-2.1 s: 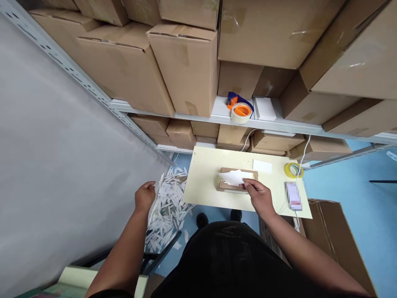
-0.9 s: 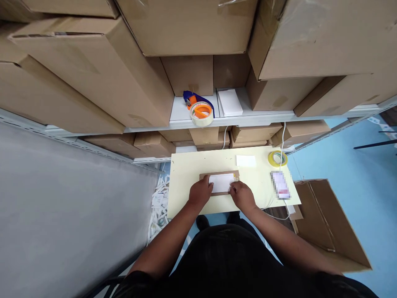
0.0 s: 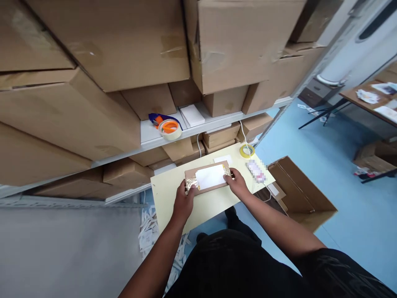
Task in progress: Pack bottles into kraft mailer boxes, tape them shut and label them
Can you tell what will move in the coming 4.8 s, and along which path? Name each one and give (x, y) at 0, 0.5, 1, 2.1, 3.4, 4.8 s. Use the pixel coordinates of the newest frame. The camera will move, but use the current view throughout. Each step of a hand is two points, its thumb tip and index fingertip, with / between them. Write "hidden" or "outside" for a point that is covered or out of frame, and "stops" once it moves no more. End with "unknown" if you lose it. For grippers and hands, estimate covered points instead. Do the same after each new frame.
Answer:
white shipping label: (210, 176) (281, 158) (342, 173) hidden hidden hidden
taped kraft mailer box: (208, 178) (271, 158) (328, 174) hidden hidden hidden
left hand: (194, 186)/(190, 178) (264, 156)/(257, 144) (326, 162)/(323, 154) (221, 214)/(218, 210) unknown
right hand: (226, 175)/(227, 171) (298, 166)/(296, 165) (356, 186)/(352, 188) (248, 180)/(246, 182) outside (174, 235)/(175, 238)

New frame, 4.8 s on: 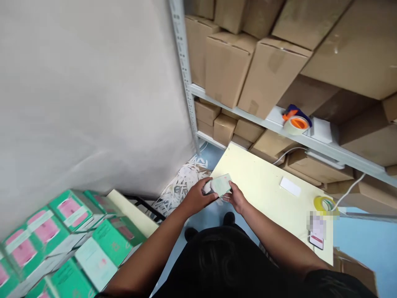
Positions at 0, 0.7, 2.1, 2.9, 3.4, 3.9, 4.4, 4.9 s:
green and white bottle carton: (218, 186) (242, 180) (244, 173) (243, 171) (255, 159) stops
pale blue bottle: hidden hidden (246, 172) (256, 162) (259, 159) (270, 158) (266, 155) (258, 155)
left hand: (216, 195)/(213, 179) (244, 178)/(246, 170) (240, 178)/(249, 167) (239, 176)/(244, 162) (257, 148)/(248, 135) (276, 159)/(270, 146) (272, 153)/(266, 149) (267, 157)/(258, 146)
right hand: (229, 181)/(225, 184) (245, 179)/(242, 185) (247, 178)/(246, 172) (259, 166)/(262, 156) (265, 174)/(262, 167) (265, 169)/(265, 164) (265, 168)/(266, 169) (252, 170)/(260, 168)

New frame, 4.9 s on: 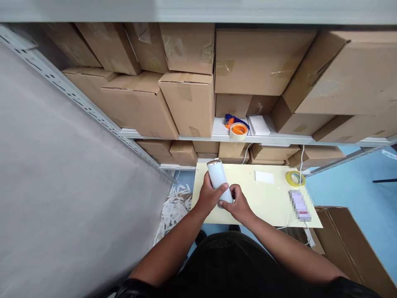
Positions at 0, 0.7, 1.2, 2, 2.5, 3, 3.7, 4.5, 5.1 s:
green and white bottle carton: (215, 195) (215, 195) (215, 195) (218, 194) (217, 194) (216, 191) (219, 190) (219, 190) (208, 169)
pale blue bottle: (220, 182) (220, 190) (236, 184) (226, 182) (225, 183) (222, 186) (220, 191) hidden hidden
left hand: (226, 184)/(216, 171) (217, 189)/(220, 179) (211, 194)/(206, 187) (214, 193)/(214, 194) (211, 192)/(211, 196) (212, 191)/(213, 196) (213, 193)/(217, 186) (218, 196)/(214, 185) (206, 171)/(202, 163)
right hand: (221, 201)/(228, 192) (232, 174)/(232, 166) (240, 170)/(244, 162) (226, 178)/(234, 165) (227, 182)/(236, 169) (219, 192)/(221, 177) (225, 202)/(223, 190) (223, 189)/(225, 191) (212, 169)/(212, 168)

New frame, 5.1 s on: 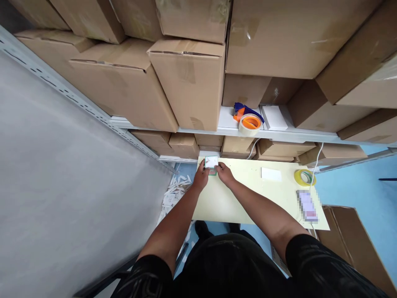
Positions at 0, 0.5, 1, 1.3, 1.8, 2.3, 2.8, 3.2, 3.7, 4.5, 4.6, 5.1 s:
blue and orange tape dispenser: (248, 119) (248, 119) (248, 119) (257, 124) (266, 198) (272, 199) hidden hidden hidden hidden hidden (269, 198)
left hand: (208, 168)/(205, 159) (207, 171)/(201, 163) (202, 201)/(202, 198) (204, 206)/(206, 204) (200, 218)/(201, 217) (215, 236)/(216, 233) outside unknown
right hand: (216, 166)/(215, 165) (227, 158)/(227, 152) (251, 115)/(258, 114) (264, 127)/(267, 128) (273, 201)/(273, 204) (271, 196)/(271, 191) (202, 255)/(201, 246) outside outside outside outside (223, 278)/(217, 264)

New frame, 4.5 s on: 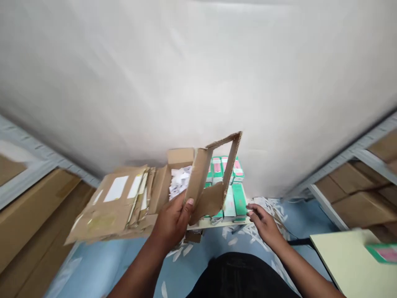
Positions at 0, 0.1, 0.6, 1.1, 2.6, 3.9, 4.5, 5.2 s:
kraft mailer box with white stickers: (213, 180) (242, 187) (392, 245) outside outside outside outside outside
left hand: (192, 201)/(196, 199) (221, 202)/(225, 196) (369, 245)/(356, 235) outside outside outside outside outside
right hand: (249, 212)/(246, 208) (266, 210)/(263, 202) outside/(395, 269) outside outside outside outside outside

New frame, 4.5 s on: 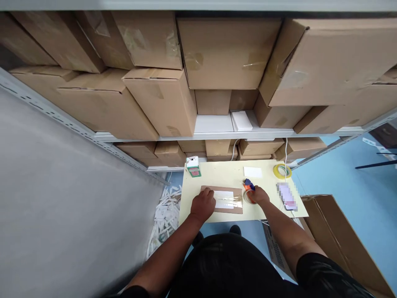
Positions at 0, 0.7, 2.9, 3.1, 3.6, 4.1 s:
blue and orange tape dispenser: (249, 190) (252, 187) (218, 198) (219, 197) (221, 197) (262, 197)
kraft mailer box with white stickers: (221, 199) (221, 197) (216, 209) (218, 208) (220, 207) (222, 198)
left hand: (212, 197)/(214, 197) (217, 195)/(219, 196) (196, 196)/(194, 188) (210, 220)/(207, 186) (211, 217)/(215, 190) (207, 212)/(210, 187)
right hand: (250, 192)/(252, 191) (257, 189)/(256, 188) (228, 205)/(223, 191) (228, 205)/(223, 192) (230, 206)/(224, 192) (269, 205)/(264, 190)

